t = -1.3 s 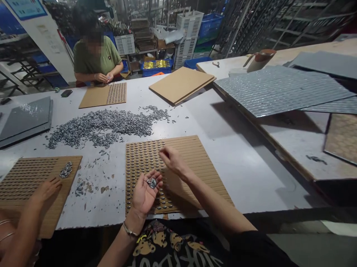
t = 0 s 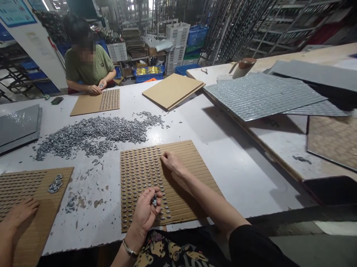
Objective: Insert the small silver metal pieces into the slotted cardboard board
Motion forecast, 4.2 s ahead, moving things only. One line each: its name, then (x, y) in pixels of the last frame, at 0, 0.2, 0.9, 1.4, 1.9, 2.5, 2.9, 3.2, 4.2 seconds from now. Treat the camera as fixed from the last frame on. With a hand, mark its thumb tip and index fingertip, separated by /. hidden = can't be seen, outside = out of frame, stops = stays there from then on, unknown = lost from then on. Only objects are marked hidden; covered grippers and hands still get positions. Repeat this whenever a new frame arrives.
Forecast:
handful of small silver metal pieces: (154, 200) (154, 200) (162, 203) (154, 201) (155, 208) (156, 209) (158, 209) stops
left hand: (156, 189)/(158, 190) (154, 187)/(156, 189) (160, 188)/(164, 190) (156, 189)/(157, 192) (157, 194)/(157, 197) (158, 193)/(157, 197) (152, 192)/(156, 194) (158, 195)/(164, 198) (162, 200)/(162, 199)
right hand: (163, 156)/(163, 160) (163, 156)/(164, 158) (163, 190)/(162, 191) (164, 167)/(164, 170) (163, 158)/(163, 158) (161, 157)/(162, 159) (155, 199)/(156, 199) (164, 207)/(164, 207) (167, 174)/(168, 180)

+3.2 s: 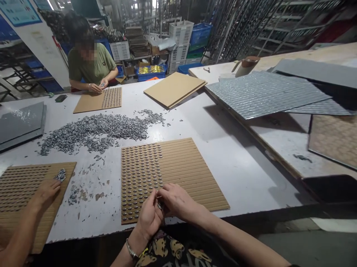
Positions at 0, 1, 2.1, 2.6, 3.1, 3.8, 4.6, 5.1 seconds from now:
right hand: (163, 201)/(163, 200) (166, 170)/(168, 175) (159, 203)/(156, 203) (161, 192)/(160, 193) (163, 181)/(162, 181) (165, 162)/(163, 162) (160, 197)/(157, 197) (160, 192)/(157, 192)

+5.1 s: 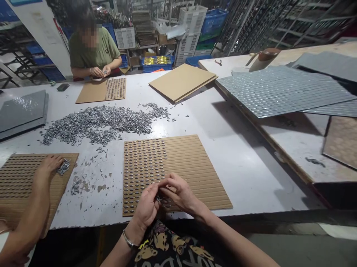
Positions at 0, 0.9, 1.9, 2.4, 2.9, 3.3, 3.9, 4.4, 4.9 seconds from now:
right hand: (162, 187)/(159, 188) (167, 161)/(168, 164) (161, 193)/(162, 190) (166, 194)/(163, 192) (174, 168)/(172, 170) (168, 164)/(167, 166) (166, 189)/(165, 192) (168, 165)/(167, 168) (163, 191)/(160, 190)

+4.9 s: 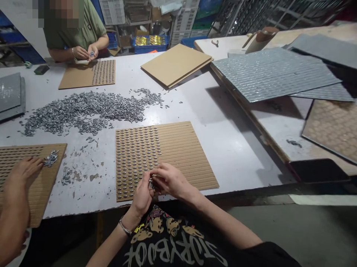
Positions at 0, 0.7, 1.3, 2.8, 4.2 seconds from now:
handful of small silver metal pieces: (151, 184) hidden hidden (158, 192) (156, 189)
left hand: (147, 172)/(157, 170) (155, 178)/(155, 184) (154, 177)/(155, 181) (159, 181)/(161, 182) (158, 180)/(158, 181)
right hand: (155, 176)/(152, 175) (158, 181)/(157, 182) (163, 156)/(163, 158) (169, 172)/(165, 172) (160, 155)/(161, 157)

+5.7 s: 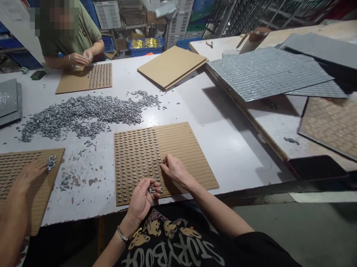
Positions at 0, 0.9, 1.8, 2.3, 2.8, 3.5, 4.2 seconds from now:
left hand: (150, 179)/(153, 182) (163, 187)/(161, 196) (156, 183)/(155, 187) (158, 183)/(156, 183) (157, 181)/(157, 181) (147, 177)/(156, 174) (162, 190)/(164, 192)
right hand: (164, 164)/(164, 163) (164, 191)/(162, 192) (163, 168)/(164, 171) (163, 167)/(163, 163) (167, 173)/(168, 176) (161, 185)/(158, 183) (166, 186)/(166, 187)

